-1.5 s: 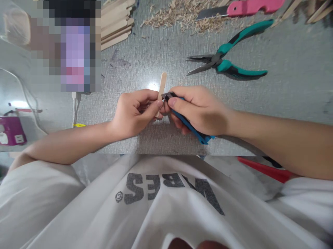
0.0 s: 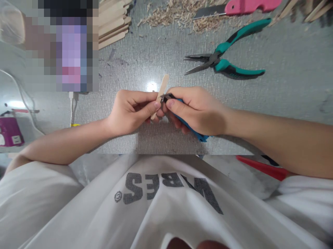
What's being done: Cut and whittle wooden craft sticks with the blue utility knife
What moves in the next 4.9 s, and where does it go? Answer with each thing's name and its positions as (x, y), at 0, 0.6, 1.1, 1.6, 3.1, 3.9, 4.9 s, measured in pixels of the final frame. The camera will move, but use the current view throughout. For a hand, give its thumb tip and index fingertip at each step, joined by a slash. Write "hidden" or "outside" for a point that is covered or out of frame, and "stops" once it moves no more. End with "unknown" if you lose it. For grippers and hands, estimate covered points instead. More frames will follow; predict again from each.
wooden craft stick: (160, 96) (160, 97) (159, 101) (159, 101) (159, 98) (160, 103) (160, 102)
left hand: (199, 104)/(191, 116) (194, 102)/(191, 111) (190, 107)/(192, 112) (193, 108)/(190, 112) (192, 102)/(192, 103) (187, 108)/(187, 113) (188, 109)/(190, 113)
right hand: (190, 105)/(193, 115) (192, 105)/(195, 114) (192, 108)/(201, 118) (191, 108)/(198, 119) (192, 105)/(195, 114) (194, 110)/(197, 118) (193, 109)/(194, 120)

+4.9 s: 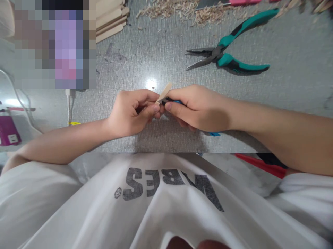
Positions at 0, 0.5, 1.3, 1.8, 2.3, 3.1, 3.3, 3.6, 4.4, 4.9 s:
blue utility knife: (189, 119) (187, 118) (188, 126) (186, 123) (185, 123) (185, 125) (185, 124) (185, 125) (192, 124) (189, 114)
wooden craft stick: (159, 100) (157, 97) (157, 97) (157, 93) (157, 93) (158, 94) (158, 93) (158, 94) (157, 101) (153, 103)
left hand: (188, 107)/(190, 111) (190, 103)/(191, 104) (190, 104)/(191, 104) (193, 101)/(192, 94) (194, 101)/(193, 94) (192, 101)/(193, 95) (193, 102)/(194, 94) (194, 105)/(193, 95) (194, 117)/(189, 84) (191, 124)/(189, 110)
right hand: (193, 106)/(194, 118) (192, 103)/(196, 113) (189, 105)/(193, 113) (190, 102)/(193, 111) (189, 101)/(197, 111) (188, 105)/(194, 113) (190, 103)/(197, 112) (188, 103)/(196, 112) (190, 105)/(198, 113) (194, 91)/(197, 98)

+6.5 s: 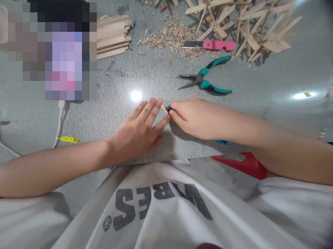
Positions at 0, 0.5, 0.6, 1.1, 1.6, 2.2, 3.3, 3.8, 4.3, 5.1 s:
blue utility knife: (197, 126) (198, 127) (201, 127) (206, 129) (183, 126) (169, 127) (176, 126) stops
wooden craft stick: (163, 109) (165, 109) (165, 110) (165, 110) (156, 94) (148, 102) (152, 101) (152, 100) (152, 99) (154, 100)
left hand: (188, 134)/(197, 114) (190, 133)/(198, 115) (190, 132)/(198, 114) (190, 134)/(196, 116) (188, 114)/(184, 109) (182, 108)/(181, 111) (182, 110)/(180, 122) (183, 110)/(183, 116) (182, 108)/(182, 112) (182, 112)/(184, 113)
right hand: (199, 112)/(207, 121) (201, 115)/(207, 123) (204, 116)/(209, 125) (227, 125)/(220, 130) (193, 101)/(202, 112) (181, 107)/(190, 119) (182, 108)/(193, 120) (182, 108)/(190, 119) (179, 104)/(191, 116) (180, 109)/(190, 119)

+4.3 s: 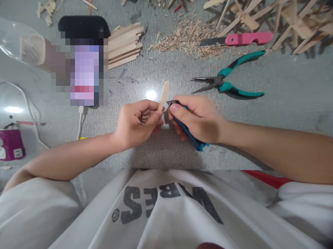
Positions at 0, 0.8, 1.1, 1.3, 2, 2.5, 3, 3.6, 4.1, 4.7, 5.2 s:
blue utility knife: (186, 129) (186, 131) (188, 128) (186, 119) (188, 119) (190, 118) (190, 119) (193, 117) (203, 106) (210, 131) (210, 133)
wooden craft stick: (161, 104) (164, 105) (162, 105) (164, 108) (168, 111) (168, 106) (164, 114) (165, 116) (169, 110) (175, 115) (176, 116)
left hand: (191, 114)/(192, 117) (191, 117)/(194, 119) (191, 117)/(190, 120) (191, 119)/(191, 122) (190, 123)/(196, 122) (193, 121)/(191, 88) (195, 123)/(200, 97) (200, 124)/(188, 110) (193, 135)/(200, 121) (195, 148)/(214, 124) (196, 147)/(215, 123)
right hand: (188, 109)/(201, 121) (189, 114)/(199, 125) (187, 109)/(204, 121) (179, 118)/(201, 116) (193, 112)/(203, 117) (192, 111)/(201, 110) (190, 120)/(201, 117) (196, 100)/(211, 107) (213, 74)/(218, 95) (209, 119)/(217, 128) (210, 119)/(217, 129)

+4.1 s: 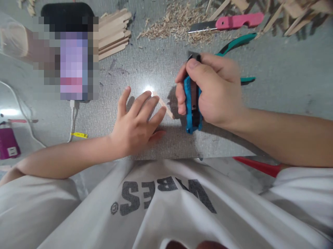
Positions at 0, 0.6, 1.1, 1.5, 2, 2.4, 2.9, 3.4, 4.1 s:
blue utility knife: (194, 95) (205, 123) (204, 124) (204, 126) (206, 125) (208, 125) (211, 125) (218, 124) (208, 126)
wooden craft stick: (162, 103) (169, 108) (170, 109) (170, 108) stops
left hand: (188, 127)/(193, 113) (191, 141)/(207, 115) (192, 140)/(209, 114) (192, 138)/(206, 115) (193, 134)/(203, 117) (193, 134)/(202, 114) (192, 138)/(207, 113) stops
right hand: (201, 60)/(208, 82) (203, 110)/(212, 119) (204, 110)/(211, 120) (206, 113)/(210, 120) unknown

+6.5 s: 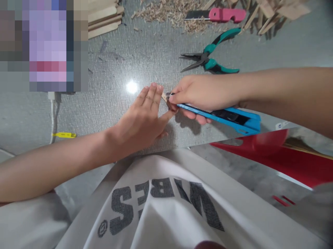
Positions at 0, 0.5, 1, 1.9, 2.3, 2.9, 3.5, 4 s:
blue utility knife: (215, 116) (213, 118) (211, 119) (213, 121) (214, 122) (173, 118) (192, 124) (188, 123)
wooden craft stick: (165, 99) (167, 100) (167, 99) (169, 100) (166, 100) (145, 83) (155, 88) (158, 85)
left hand: (188, 128)/(201, 104) (189, 128)/(204, 105) (189, 128)/(204, 105) (189, 130)/(203, 110) (187, 129)/(200, 109) (191, 96)/(185, 96) (188, 100)/(186, 108) (199, 101)/(186, 107)

